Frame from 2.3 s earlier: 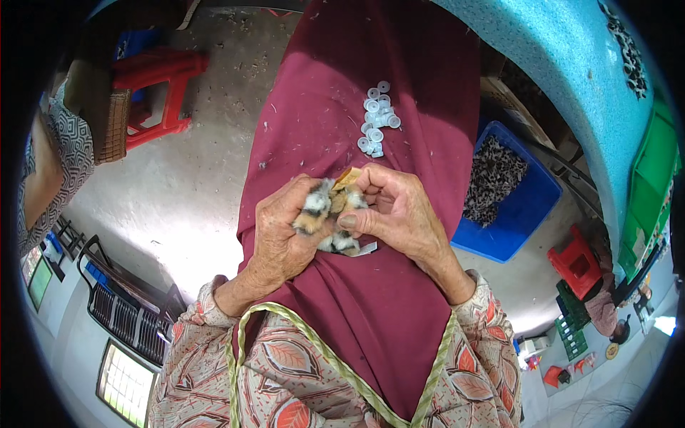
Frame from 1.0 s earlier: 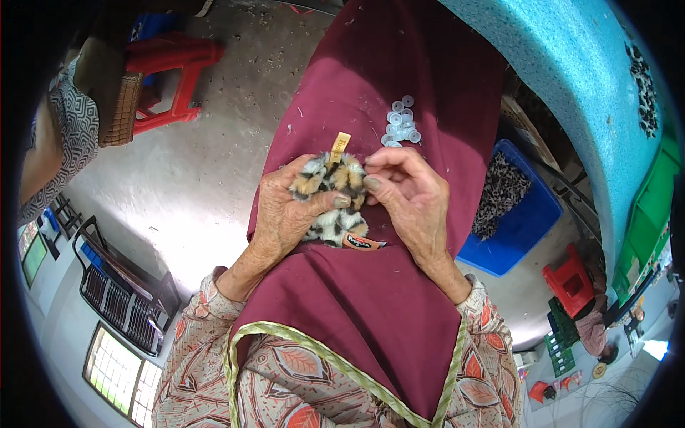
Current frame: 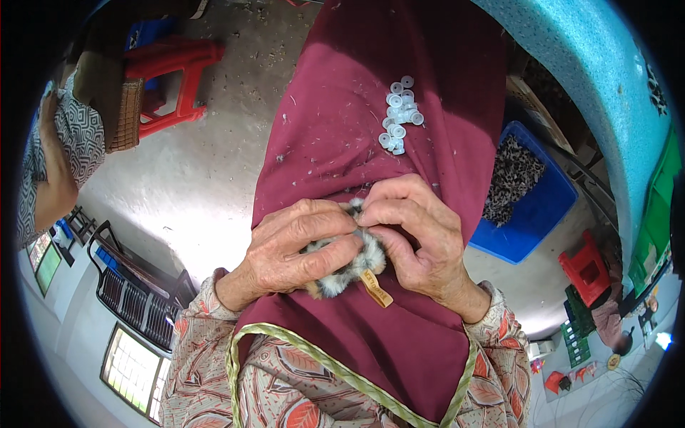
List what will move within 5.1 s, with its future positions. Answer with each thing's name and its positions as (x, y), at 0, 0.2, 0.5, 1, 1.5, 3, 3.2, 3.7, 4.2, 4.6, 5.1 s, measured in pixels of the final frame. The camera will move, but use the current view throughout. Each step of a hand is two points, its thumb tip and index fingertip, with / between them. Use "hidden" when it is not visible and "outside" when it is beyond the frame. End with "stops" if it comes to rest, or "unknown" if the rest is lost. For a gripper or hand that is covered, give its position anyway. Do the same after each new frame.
leopard-print plush toy: (348, 260) (331, 197) (334, 193) (348, 213) (355, 213) (356, 272) (353, 270) (350, 278) (336, 267) (331, 267) (330, 271)
left hand: (349, 263)/(357, 238) (344, 207)/(329, 169) (358, 205)/(350, 167) (360, 224)/(347, 185) (364, 227)/(352, 190) (343, 272)/(350, 256) (344, 269)/(363, 256) (362, 279)/(360, 256) (354, 269)/(345, 241) (330, 286)/(322, 263) (324, 284)/(313, 273)
right hand: (380, 222)/(371, 215) (392, 218)/(392, 201) (380, 210)/(381, 191) (376, 201)/(366, 189) (373, 202)/(367, 195) (376, 263)/(378, 258) (375, 263)/(382, 256) (374, 277)/(380, 269) (369, 291)/(368, 270) (366, 294)/(354, 258) (385, 193)/(364, 165)

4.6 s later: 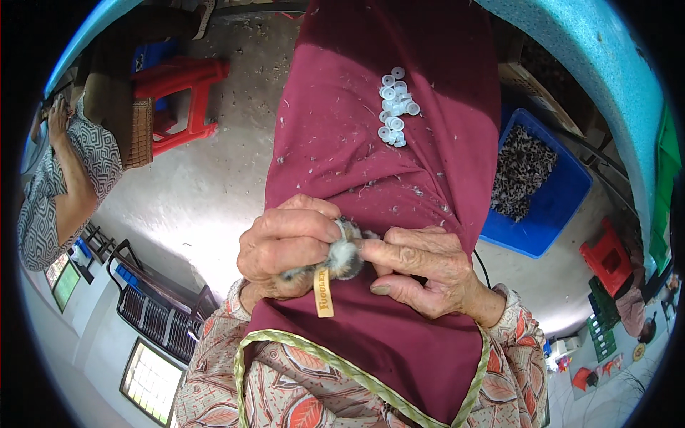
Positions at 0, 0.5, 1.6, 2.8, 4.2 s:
leopard-print plush toy: (337, 257) (335, 261) (347, 247) (335, 238) (352, 228)
translucent plastic washer: hidden (390, 179) hidden (380, 194) hidden
left hand: (336, 275)/(327, 251) (330, 274)/(319, 263) (335, 259)/(344, 239) (324, 221)/(327, 233) (339, 220)/(342, 204)
right hand: (377, 287)/(359, 246) (387, 181)/(363, 155) (379, 247)/(375, 240) (383, 194)/(363, 178) (356, 196)/(344, 187)

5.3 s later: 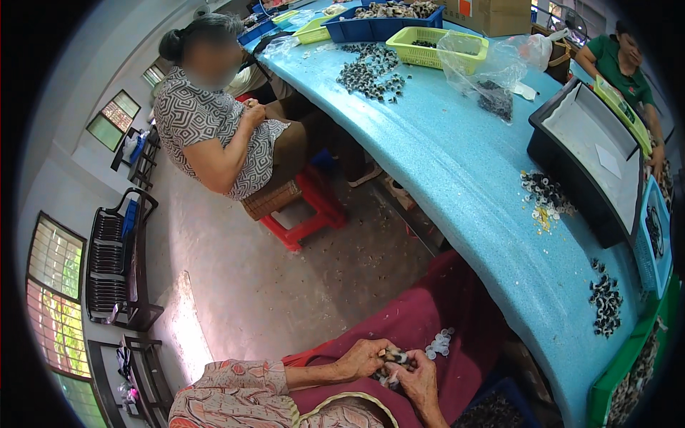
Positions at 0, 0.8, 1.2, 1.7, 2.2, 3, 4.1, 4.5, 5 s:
leopard-print plush toy: (393, 366) (400, 372) (399, 388) (406, 388) (408, 374) (414, 377) (422, 388) (424, 385) (429, 387)
left hand: (389, 361)/(397, 352) (401, 367)/(406, 357) (390, 389)/(398, 383) (408, 387)/(406, 389) (410, 359)/(418, 359) (414, 361)/(426, 363) (416, 400)/(427, 382) (422, 395)/(437, 378) (423, 386)/(431, 381)
right hand: (388, 366)/(401, 360) (410, 372)/(410, 365) (410, 382)/(415, 377) (413, 389)/(416, 375) (421, 375)/(423, 364) (440, 353)/(438, 357) (431, 362)/(429, 365) (436, 358)/(440, 362) (446, 357)/(439, 363)

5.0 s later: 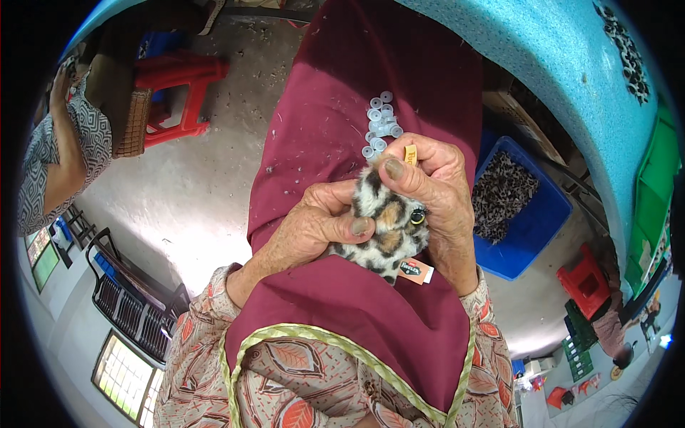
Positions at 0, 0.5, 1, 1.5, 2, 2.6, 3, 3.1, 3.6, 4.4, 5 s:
leopard-print plush toy: (384, 225) (387, 226) (392, 227) (390, 226) (343, 178) (343, 179) (350, 174) (351, 175) (351, 178) (344, 198) (335, 244)
black plastic toy eye: hidden hidden hidden hidden hidden (624, 77) (430, 174) (389, 184) (368, 186) hidden hidden
left hand: (371, 231)/(391, 200) (374, 231)/(395, 203) (387, 221)/(400, 207) (373, 224)/(400, 205) (331, 180)/(347, 145) (327, 181)/(348, 144) (337, 169)/(356, 140) (340, 170)/(359, 140) (349, 171)/(362, 151) (351, 222)/(346, 190) (321, 250)/(328, 237)
right hand: (383, 161)/(381, 174) (389, 168)/(387, 179) (389, 170)/(389, 177) (396, 170)/(393, 179) (547, 155)/(545, 145) (627, 94)/(630, 83) (439, 180)/(439, 158) (398, 189)/(396, 169) (377, 191)/(373, 174) (374, 209)/(364, 200) (354, 275)/(353, 250)

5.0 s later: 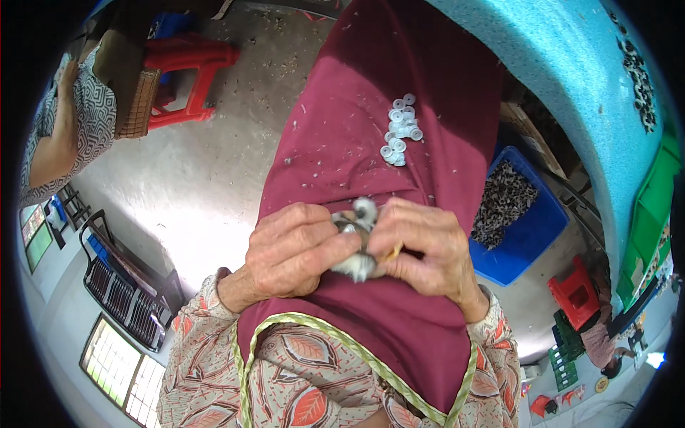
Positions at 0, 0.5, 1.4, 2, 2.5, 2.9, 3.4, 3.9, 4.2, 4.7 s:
leopard-print plush toy: (356, 241) (345, 241) (340, 244) (346, 253) (330, 249) (355, 275) (366, 270) (360, 264) (355, 263) (355, 257)
translucent plastic washer: (415, 134) (415, 134) (415, 134) (415, 134) (415, 134) (415, 134) (417, 132) (354, 220) (352, 238) (351, 234)
left hand: (341, 246)/(352, 234) (324, 251)/(331, 250) (313, 267)/(314, 261) (312, 255)/(310, 255) (327, 239)/(335, 222) (344, 269)/(349, 258) (339, 265)/(348, 266) (339, 266)/(349, 258) (334, 262)/(345, 252) (335, 245)/(336, 241)
right hand: (371, 272)/(374, 248) (360, 279)/(358, 268) (367, 276)/(361, 273) (373, 285)/(369, 278) (346, 274)/(359, 267) (389, 266)/(382, 259) (423, 137)/(427, 129) (362, 220)/(358, 212) (363, 241)/(352, 232) (359, 238)/(352, 229)

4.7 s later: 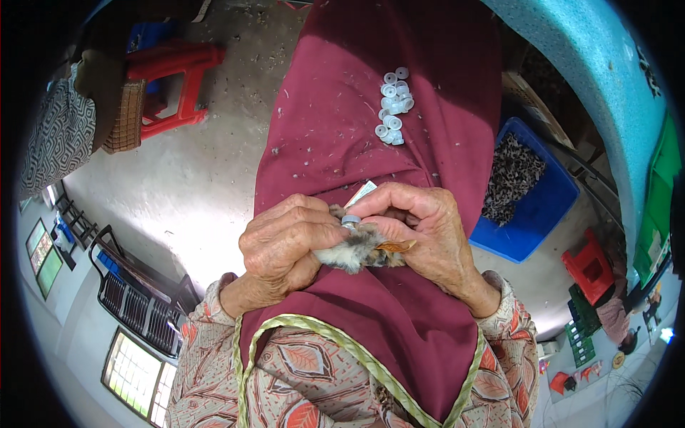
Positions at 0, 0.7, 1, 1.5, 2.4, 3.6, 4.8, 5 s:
leopard-print plush toy: (356, 245) (444, 225) (457, 227) (463, 230) (378, 204) (671, 195) hidden hidden
left hand: (335, 235)/(335, 229) (343, 211)/(334, 185) (335, 209)/(325, 178) (346, 219)/(339, 189) (359, 205)/(362, 181) (426, 207)/(440, 189) (398, 134)/(400, 108) (469, 159)/(472, 55)
right hand: (360, 224)/(352, 215) (368, 226)/(381, 190) (346, 219)/(373, 190) (353, 218)/(371, 192) (390, 204)/(386, 190) unknown

